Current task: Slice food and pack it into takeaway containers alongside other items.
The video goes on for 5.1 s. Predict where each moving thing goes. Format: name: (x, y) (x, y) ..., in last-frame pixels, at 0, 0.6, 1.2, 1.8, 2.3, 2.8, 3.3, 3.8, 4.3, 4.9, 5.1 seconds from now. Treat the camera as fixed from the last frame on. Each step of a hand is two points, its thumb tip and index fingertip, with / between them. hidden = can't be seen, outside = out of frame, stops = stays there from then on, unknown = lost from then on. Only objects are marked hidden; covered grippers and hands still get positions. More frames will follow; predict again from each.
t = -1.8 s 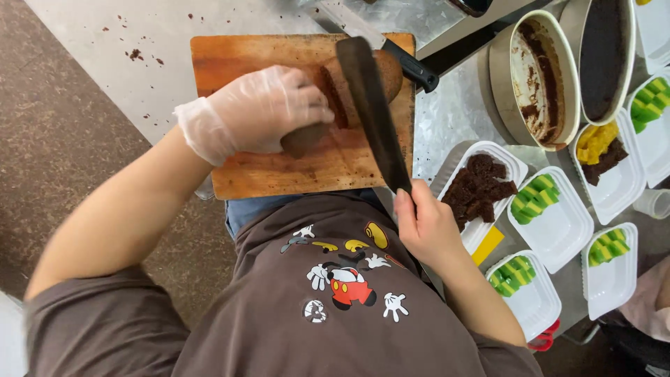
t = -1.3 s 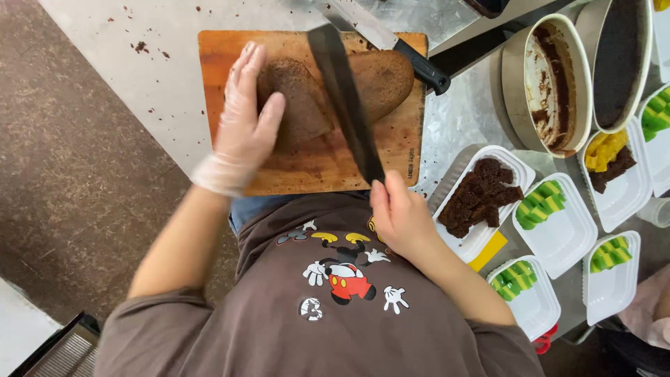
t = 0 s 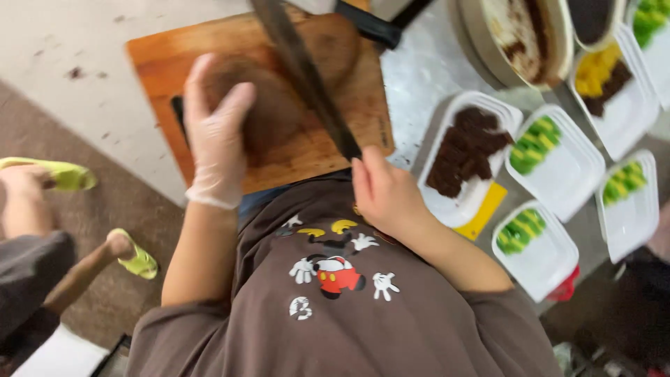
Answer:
long dark-bladed knife: (309, 82) (279, 91) (255, 63) (257, 66) (253, 62) (249, 63) (253, 67) (242, 55) (304, 104) (292, 66) (315, 58)
thick chunk of chocolate cake: (256, 105) (260, 86) (262, 87) (263, 85) (266, 77) (263, 81) (261, 79) (251, 52) stops
left hand: (244, 90)/(212, 57) (239, 72)/(210, 40) (240, 70)/(212, 42) (236, 67)/(214, 41) (237, 68)/(217, 40) (240, 71)/(214, 41) (238, 73)/(213, 43) (233, 72)/(206, 42) (223, 81)/(195, 48) (212, 91)/(200, 52) (259, 101)/(207, 51)
right hand: (354, 165)/(364, 166) (327, 170)/(337, 167) (303, 144)/(310, 135) (308, 149)/(315, 138) (304, 144)/(310, 133) (302, 141)/(308, 127) (300, 146)/(308, 134) (295, 136)/(298, 121) (341, 185)/(351, 182) (329, 159)/(342, 160) (343, 153)/(354, 160)

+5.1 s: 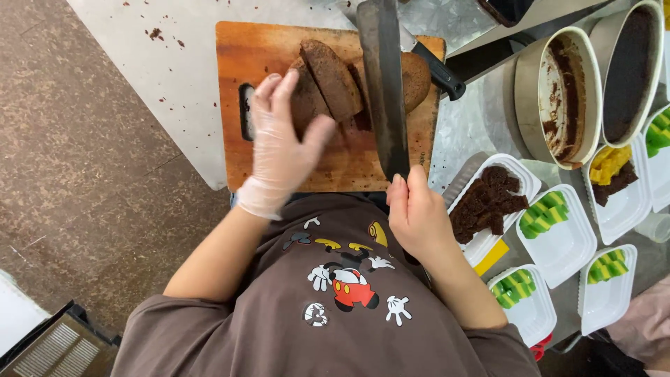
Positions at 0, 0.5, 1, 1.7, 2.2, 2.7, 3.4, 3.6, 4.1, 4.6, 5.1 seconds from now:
long dark-bladed knife: (385, 92) (373, 98) (369, 96) (321, 104) (304, 94) (309, 102) (288, 74) (300, 94) (319, 127) (392, 184) (342, 129)
chocolate cake end slice: (306, 103) (280, 92) (282, 83) (291, 94) (292, 99) (295, 103) (292, 101) (295, 106) (292, 99) (291, 92) (287, 141)
left hand: (324, 120)/(294, 70) (278, 115)/(260, 68) (292, 115)/(271, 74) (285, 90)/(264, 59) (279, 77)/(270, 63) (280, 80)/(274, 69) (277, 79)/(270, 68) (278, 82)/(272, 71) (273, 82)/(264, 68) (325, 112)/(267, 58) (274, 153)/(277, 120)
right hand: (395, 178)/(403, 186) (389, 182)/(398, 188) (387, 181)/(395, 187) (354, 180)/(361, 179) (334, 171)/(343, 164) (340, 176)/(348, 171) (324, 156)/(331, 144) (330, 168)/(338, 151) (357, 197)/(363, 187) (436, 232)/(443, 226) (380, 196)/(382, 191)

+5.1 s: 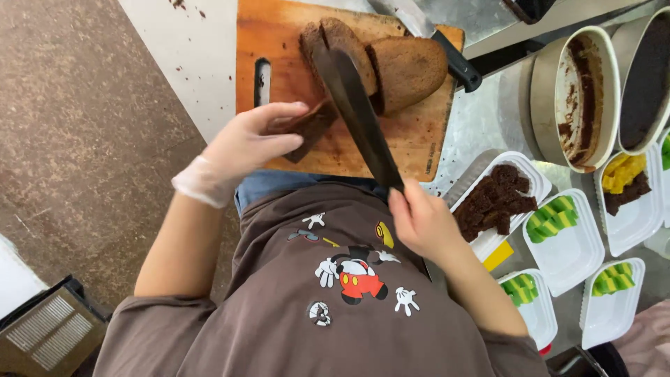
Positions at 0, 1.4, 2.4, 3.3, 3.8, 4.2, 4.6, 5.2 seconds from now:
long dark-bladed knife: (363, 124) (296, 95) (299, 118) (391, 111) (460, 146) (616, 194) outside outside
chocolate cake end slice: (309, 129) (304, 116) (310, 124) (327, 140) (286, 134) (421, 176) (607, 280) (601, 267)
left hand: (295, 140)/(301, 107) (286, 118)/(286, 103) (291, 140)/(285, 129) (355, 181)/(315, 111) (321, 146)/(314, 131) (485, 187)/(496, 180) outside outside
right hand: (394, 195)/(397, 190) (337, 168)/(342, 158) (338, 190)/(349, 190) (398, 197)/(404, 202) (454, 225)/(462, 228) (558, 272)/(556, 279) outside/(620, 376) outside

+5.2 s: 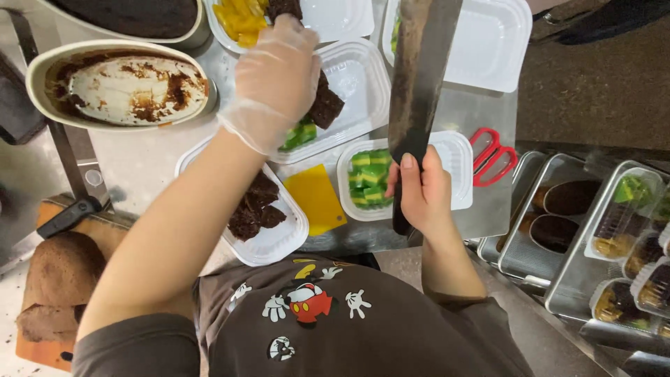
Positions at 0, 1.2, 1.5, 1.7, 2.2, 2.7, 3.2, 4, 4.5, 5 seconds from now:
long dark-bladed knife: (421, 73) (311, 107) (166, 204) (136, 264) (127, 284) (338, 126) (393, 120) (64, 276) (86, 358) (107, 368)
chocolate cake slice: (47, 333) (47, 333) (47, 333) (47, 333) (47, 333) (47, 333) (47, 333) (98, 353) (118, 364) (119, 375)
left hand: (318, 68)/(306, 52) (196, 245)/(161, 210) outside outside (116, 371)/outside (233, 207)/(227, 191) (314, 145)/(309, 134) outside outside outside
right hand: (406, 157)/(398, 157) (332, 196)/(329, 195) (237, 265)/(239, 262) (208, 302)/(218, 301) (202, 309)/(212, 305) (328, 206)/(322, 198) (371, 205)/(367, 194) (159, 330)/(150, 319) (153, 351)/(154, 343) (167, 348)/(158, 344)

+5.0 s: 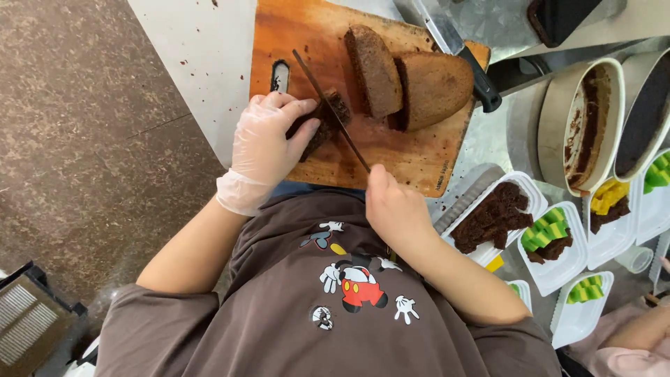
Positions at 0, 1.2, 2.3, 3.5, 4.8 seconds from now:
long dark-bladed knife: (333, 113) (307, 100) (336, 149) (669, 319) outside
chocolate cake slice: (319, 124) (318, 107) (325, 106) (548, 206) (606, 279)
left hand: (315, 122)/(312, 105) (295, 128)/(293, 114) (294, 135)/(285, 111) (607, 274)/(657, 253) (631, 308)/(645, 310)
right hand: (374, 183)/(377, 174) (355, 174)/(360, 167) (384, 207)/(390, 200) (591, 336)/(582, 333) outside

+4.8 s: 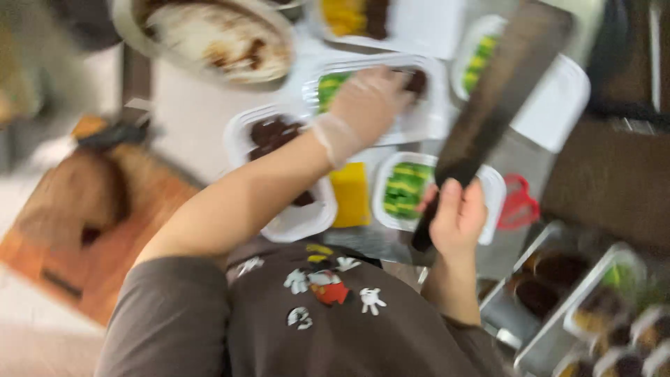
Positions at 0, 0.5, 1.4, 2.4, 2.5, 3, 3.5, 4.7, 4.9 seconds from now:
long dark-bladed knife: (494, 103) (307, 109) (116, 252) (76, 272) (81, 269) (73, 274) (82, 266) (196, 250) (182, 247)
thick chunk of chocolate cake: (50, 230) (50, 230) (98, 289) (92, 292) (98, 291) (92, 290) (93, 286) (59, 309) (92, 289)
left hand: (391, 112)/(402, 98) (37, 249)/outside (94, 284)/(46, 287) (77, 289)/(48, 296) (77, 289)/(47, 298) (76, 289)/(47, 296) (76, 289)/(47, 296) (66, 332)/(11, 320) (103, 307)/(65, 297)
right hand: (446, 183)/(438, 177) (331, 194)/(327, 192) (188, 275)/(198, 270) (151, 284)/(154, 276) (158, 283)/(161, 274) (150, 284)/(151, 275) (160, 278)/(160, 269) (247, 262)/(256, 256) (235, 263)/(243, 259)

